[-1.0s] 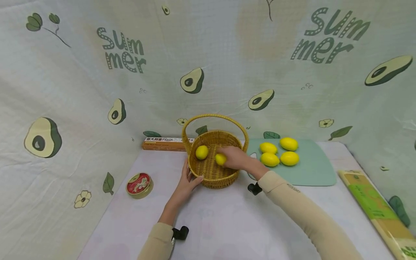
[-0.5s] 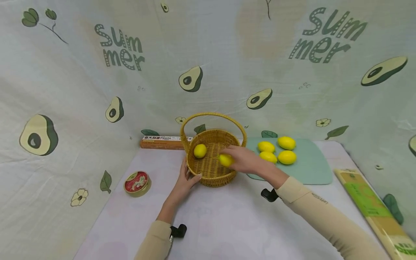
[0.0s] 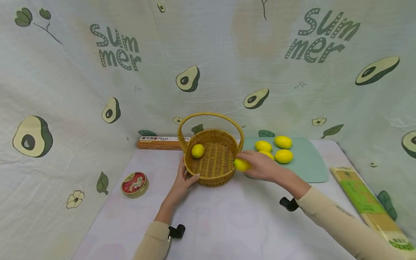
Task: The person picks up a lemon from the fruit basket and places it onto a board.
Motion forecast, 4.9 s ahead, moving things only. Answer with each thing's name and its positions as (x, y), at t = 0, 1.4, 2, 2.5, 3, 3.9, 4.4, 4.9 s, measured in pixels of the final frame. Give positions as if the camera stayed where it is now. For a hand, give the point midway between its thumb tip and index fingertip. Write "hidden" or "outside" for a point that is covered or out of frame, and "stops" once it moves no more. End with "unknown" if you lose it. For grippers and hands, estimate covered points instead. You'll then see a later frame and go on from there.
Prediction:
yellow lemon: (242, 165) (267, 167) stops
yellow lemon: (198, 151) (198, 151) (198, 151) (198, 151) (198, 151) (198, 152) (201, 155) (202, 161)
right hand: (242, 165) (264, 169) (236, 167) (218, 160) (206, 160) (199, 155) (200, 156) (200, 161)

